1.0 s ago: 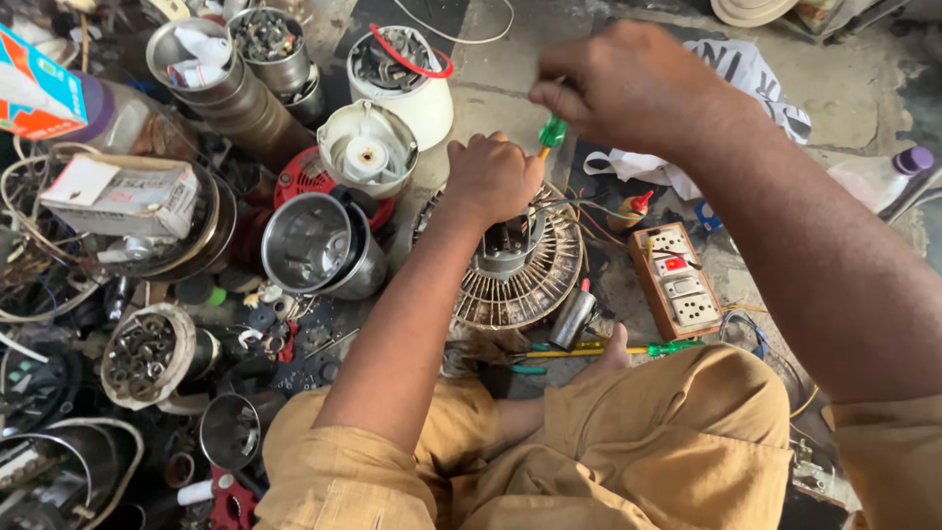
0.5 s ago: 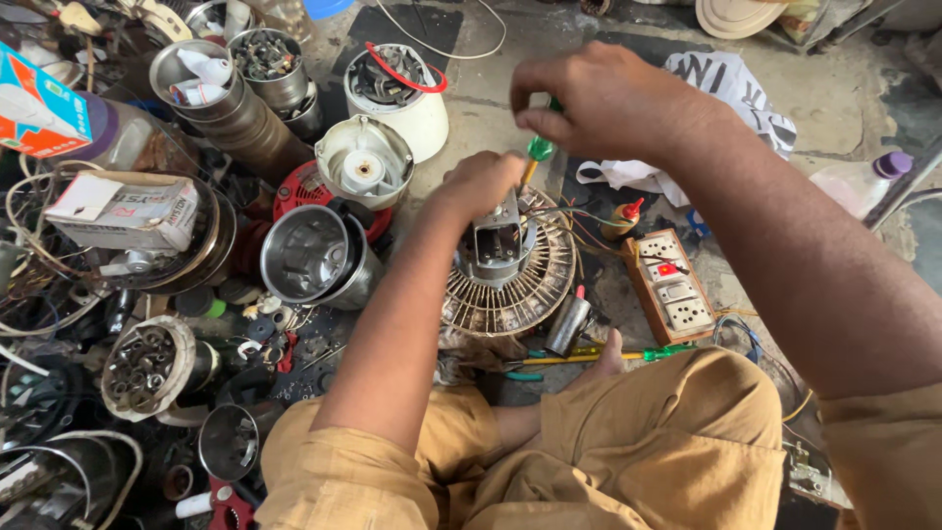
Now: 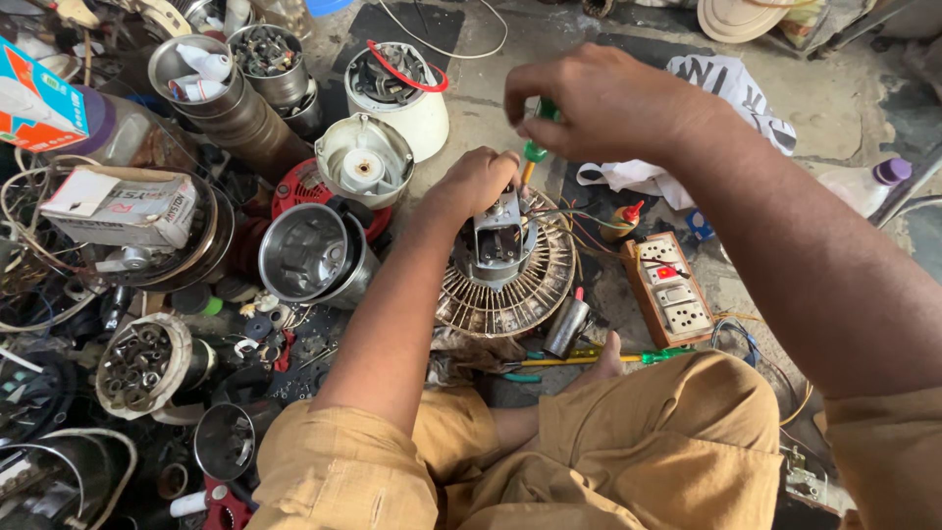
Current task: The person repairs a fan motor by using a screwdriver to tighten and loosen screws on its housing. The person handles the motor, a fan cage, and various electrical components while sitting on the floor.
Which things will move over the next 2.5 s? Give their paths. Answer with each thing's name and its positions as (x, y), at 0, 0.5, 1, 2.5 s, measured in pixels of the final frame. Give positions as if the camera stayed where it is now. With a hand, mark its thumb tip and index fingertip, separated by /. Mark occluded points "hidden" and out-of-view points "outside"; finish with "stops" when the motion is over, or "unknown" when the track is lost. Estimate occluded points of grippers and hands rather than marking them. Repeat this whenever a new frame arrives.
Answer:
green-handled screwdriver with yellow shaft: (534, 152) (531, 148) (533, 155) (675, 238)
left hand: (512, 162)/(516, 189) (513, 162)/(521, 189) (515, 162)/(520, 190) (512, 196)/(515, 179)
right hand: (525, 135)/(520, 109) (523, 140)/(518, 101) (520, 145)/(514, 110) (712, 245)/(719, 244)

